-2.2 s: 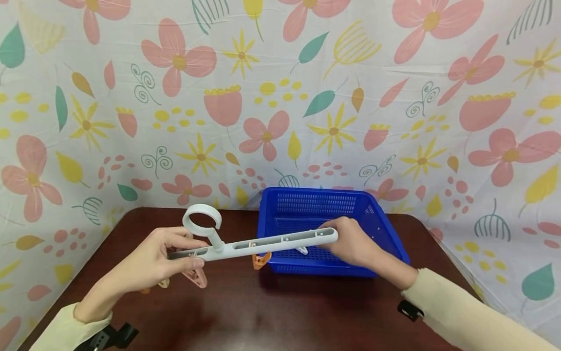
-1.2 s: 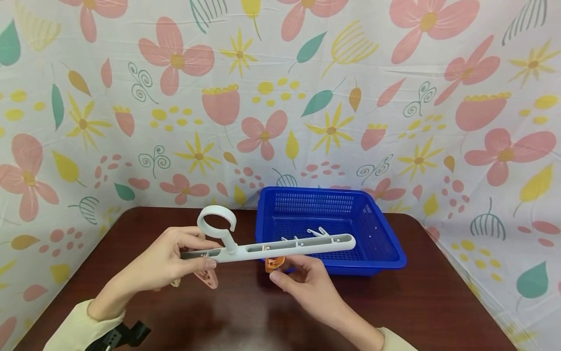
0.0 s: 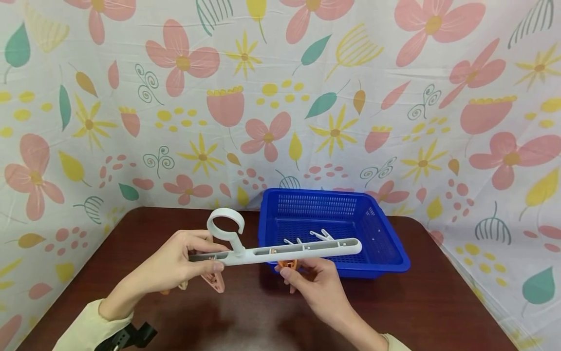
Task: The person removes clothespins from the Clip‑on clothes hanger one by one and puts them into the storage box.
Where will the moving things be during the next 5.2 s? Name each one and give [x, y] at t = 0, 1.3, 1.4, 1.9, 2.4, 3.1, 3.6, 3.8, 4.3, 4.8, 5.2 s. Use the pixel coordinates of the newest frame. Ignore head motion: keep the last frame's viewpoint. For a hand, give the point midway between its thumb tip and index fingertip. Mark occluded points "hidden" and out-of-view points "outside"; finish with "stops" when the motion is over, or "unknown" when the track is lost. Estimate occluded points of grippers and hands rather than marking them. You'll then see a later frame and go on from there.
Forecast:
orange clothespin: [287, 265] [293, 269] [293, 267] [290, 270] [288, 270] [290, 268] [294, 269] [294, 271] [293, 271] [297, 270] [298, 269]

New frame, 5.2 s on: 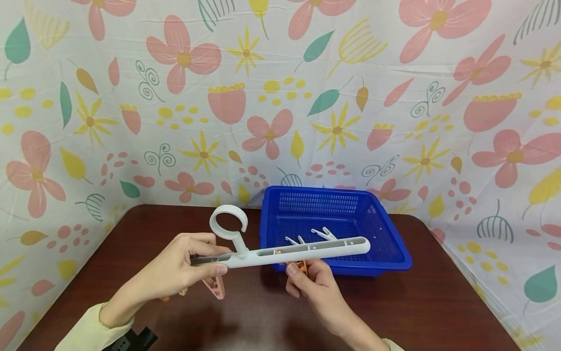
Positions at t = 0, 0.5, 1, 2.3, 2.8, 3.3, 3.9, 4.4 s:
white clip-on clothes hanger: [243, 256] [248, 255] [247, 255] [231, 242] stops
orange clothespin: [300, 267] [299, 264] hidden [299, 252] [312, 247] [330, 230] [329, 222] [320, 229]
orange clothespin: [165, 298] [172, 300] [168, 308] [155, 300] [151, 296] stops
pale yellow clothespin: [183, 292] [190, 292] [193, 295] [175, 289] [172, 286] stops
left hand: [239, 263] [244, 264] [243, 265] [228, 250] stops

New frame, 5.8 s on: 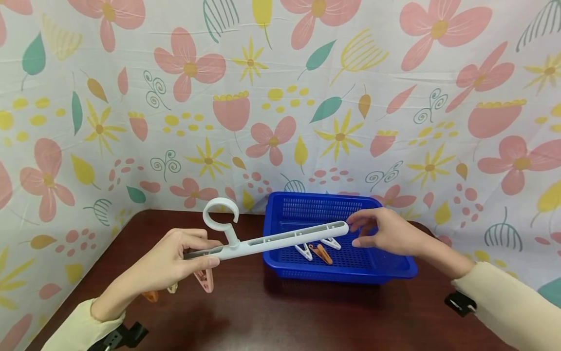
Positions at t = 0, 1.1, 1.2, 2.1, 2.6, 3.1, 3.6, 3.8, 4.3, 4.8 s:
white clip-on clothes hanger: [235, 249] [261, 259] [264, 260] [281, 268] [286, 267] [300, 263] [308, 259] [309, 258] [310, 260] [311, 262]
orange clothespin: [151, 295] hidden hidden hidden hidden [214, 266] [218, 252] [219, 250] stops
pale yellow clothespin: [172, 288] hidden hidden hidden hidden [243, 267] [244, 257] stops
left hand: [232, 256] [257, 265] [259, 265] [275, 271] [278, 268] [248, 233] [213, 228] [218, 237] [226, 244] [229, 243]
right hand: [358, 235] [356, 265] [354, 267] [353, 283] [360, 284] [374, 285] [381, 286] [382, 286] [384, 289] [386, 294]

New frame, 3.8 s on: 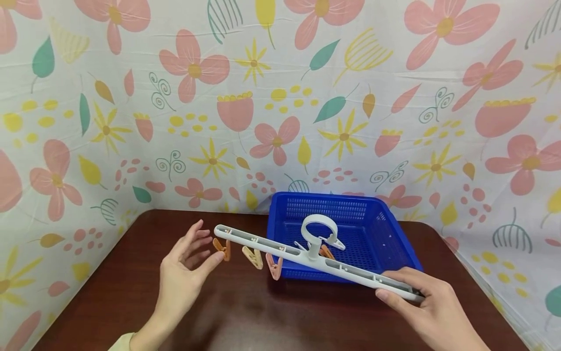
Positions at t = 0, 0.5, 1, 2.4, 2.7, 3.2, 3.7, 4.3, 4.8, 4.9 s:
white clip-on clothes hanger: [312, 258] [313, 260] [315, 262] [341, 276] [345, 277] [344, 276] [339, 277] [345, 277] stops
orange clothespin: [223, 250] [220, 247] [222, 247] [247, 256] [250, 255] [248, 252] [242, 243] [244, 242] [243, 236] [243, 235]
pale yellow clothespin: [253, 257] [248, 257] [249, 258] [275, 268] [278, 268] [279, 266] stops
left hand: [221, 237] [230, 244] [233, 243] [260, 253] [263, 250] [265, 249] [260, 243] [260, 237] [261, 233] [261, 232]
right hand: [387, 288] [389, 290] [390, 295] [417, 309] [420, 308] [417, 310] [406, 317] [407, 314] [408, 315] [404, 318]

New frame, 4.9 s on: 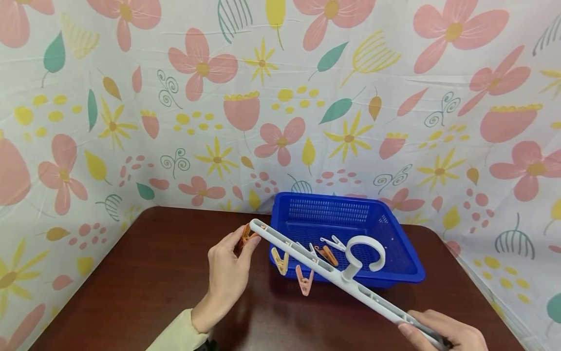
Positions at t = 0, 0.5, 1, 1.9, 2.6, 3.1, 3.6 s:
white clip-on clothes hanger: [346, 280] [335, 278] [345, 274] [363, 269] [366, 267] [374, 265] [385, 266]
orange clothespin: [247, 234] [238, 222] [245, 231] [253, 233] [269, 225] [290, 223] [302, 223]
pale yellow clothespin: [280, 262] [267, 263] [280, 253] [296, 248] [300, 246] [306, 242] [316, 241]
left hand: [265, 232] [256, 222] [261, 231] [269, 231] [285, 224] [307, 223] [316, 225]
right hand: [407, 320] [398, 324] [410, 321] [429, 314] [435, 311] [447, 310] [459, 312]

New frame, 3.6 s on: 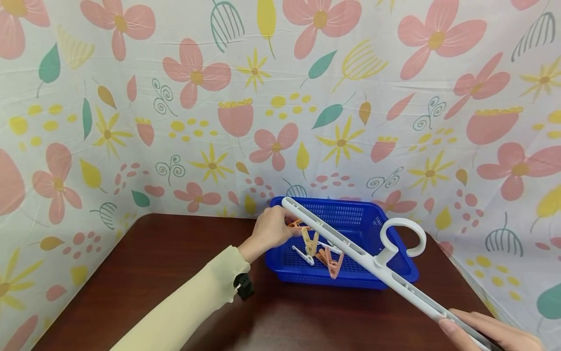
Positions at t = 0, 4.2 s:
pale yellow clothespin: [310, 244] [324, 251]
left hand: [311, 228] [337, 249]

